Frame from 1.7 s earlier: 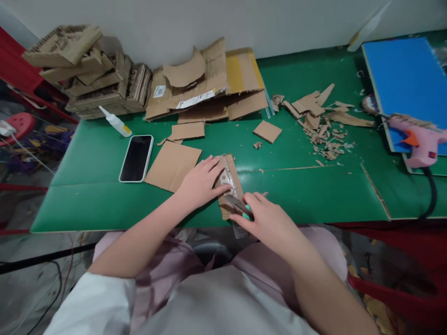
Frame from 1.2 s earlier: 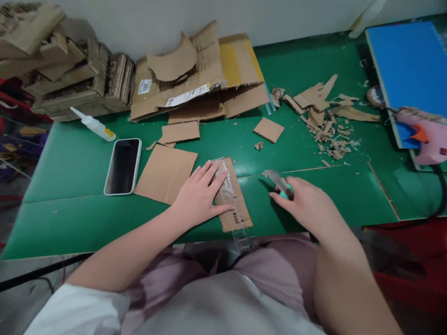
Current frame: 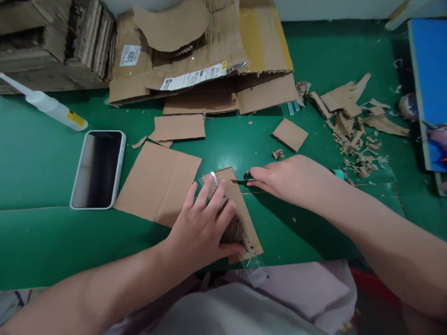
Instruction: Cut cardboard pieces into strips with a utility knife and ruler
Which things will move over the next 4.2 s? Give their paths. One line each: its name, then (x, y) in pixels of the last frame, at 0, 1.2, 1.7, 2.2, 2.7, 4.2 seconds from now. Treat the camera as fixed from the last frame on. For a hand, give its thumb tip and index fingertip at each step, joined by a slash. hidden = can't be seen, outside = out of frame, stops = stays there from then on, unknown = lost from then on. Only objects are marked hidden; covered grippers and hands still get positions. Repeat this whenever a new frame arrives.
black and green utility knife: (290, 179) (293, 167) (304, 167) (300, 172) (302, 175) (309, 168)
left hand: (243, 247)/(231, 205) (239, 246)/(232, 199) (237, 250)/(236, 190) (237, 250)/(237, 190) (238, 252)/(237, 191) (233, 248)/(236, 190)
right hand: (251, 183)/(263, 179) (252, 177)/(261, 173) (265, 174)/(269, 173) (255, 177)/(260, 179) stops

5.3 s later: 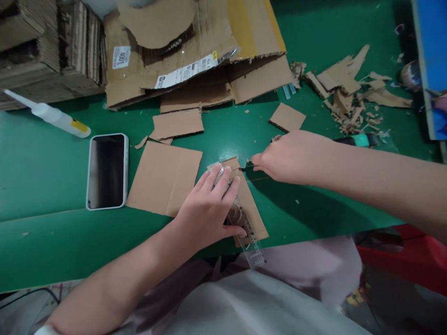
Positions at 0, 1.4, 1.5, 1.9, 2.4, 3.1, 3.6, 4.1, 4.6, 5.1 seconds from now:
black and green utility knife: (311, 153) (317, 186) (326, 178) (320, 184) (346, 197) (273, 185) (349, 189) (346, 196) (313, 225) (312, 224)
clear plastic ruler: hidden (244, 213) (244, 213) (250, 222) (259, 226) (251, 214) (246, 216) (243, 213) (247, 212) (249, 212)
narrow cardboard strip: hidden (247, 202) (247, 202) (248, 210) (255, 216) (247, 202) stops
right hand: (261, 164)/(265, 166) (277, 169)/(287, 176) (284, 165)/(295, 170) (285, 178)/(299, 180) (308, 198)/(326, 197) (258, 159)/(266, 149) (334, 159)/(341, 151) (332, 168)/(332, 162) (280, 202)/(280, 200) (278, 203)/(279, 201)

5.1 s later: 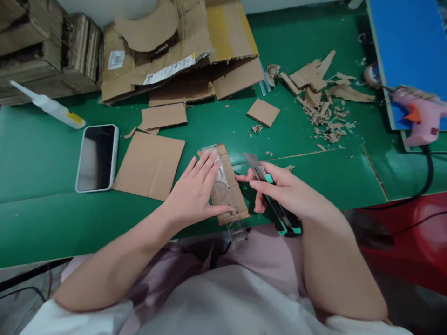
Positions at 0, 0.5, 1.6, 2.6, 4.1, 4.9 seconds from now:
black and green utility knife: (275, 198) (275, 198) (272, 182) (285, 169) (330, 163) (267, 197)
right hand: (247, 181)/(249, 181) (247, 180)/(248, 180) (265, 168)/(260, 143) (279, 158)/(272, 160) (349, 147)/(291, 149) (239, 179)/(232, 163)

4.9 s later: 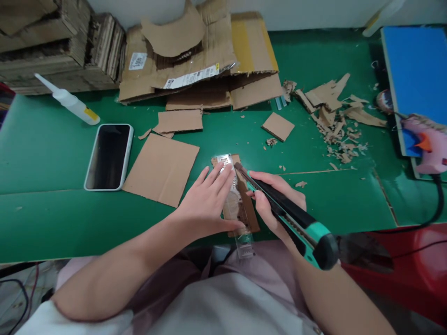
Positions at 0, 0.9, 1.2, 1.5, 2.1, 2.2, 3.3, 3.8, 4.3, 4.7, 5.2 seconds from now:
black and green utility knife: (286, 214) (281, 200) (281, 200) (282, 200) (310, 199) (317, 199) (293, 204) (347, 197) (316, 205) (296, 210) (295, 199)
right hand: (255, 192)/(250, 175) (255, 185)/(257, 166) (255, 185)/(257, 166) (255, 185)/(257, 167) (284, 172)/(282, 159) (293, 173)/(297, 155) (261, 184)/(267, 165) (315, 170)/(329, 153) unknown

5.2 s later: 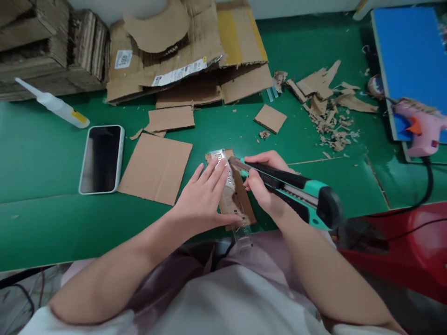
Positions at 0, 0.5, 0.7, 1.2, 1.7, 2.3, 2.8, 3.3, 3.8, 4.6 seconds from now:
black and green utility knife: (288, 190) (293, 201) (289, 200) (290, 199) (289, 187) (292, 204) (293, 203) (290, 196) (291, 208) (289, 209)
right hand: (248, 171)/(245, 165) (252, 178)/(250, 168) (249, 179)/(248, 168) (250, 179)/(247, 169) (248, 171)/(245, 164) (251, 180)/(249, 170) (250, 181)/(247, 170) (250, 178)/(245, 170) (251, 183)/(248, 175) (252, 183)/(247, 175)

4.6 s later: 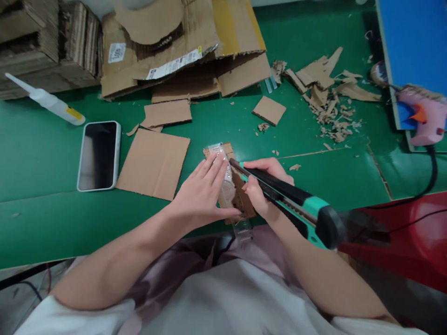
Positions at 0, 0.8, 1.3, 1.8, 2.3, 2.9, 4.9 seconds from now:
black and green utility knife: (288, 200) (293, 203) (294, 220) (290, 224) (295, 219) (296, 230) hidden
right hand: (250, 176)/(245, 168) (252, 180)/(245, 171) (254, 188)/(248, 178) (256, 189)/(248, 178) (257, 188)/(248, 179) (256, 194)/(250, 185) unknown

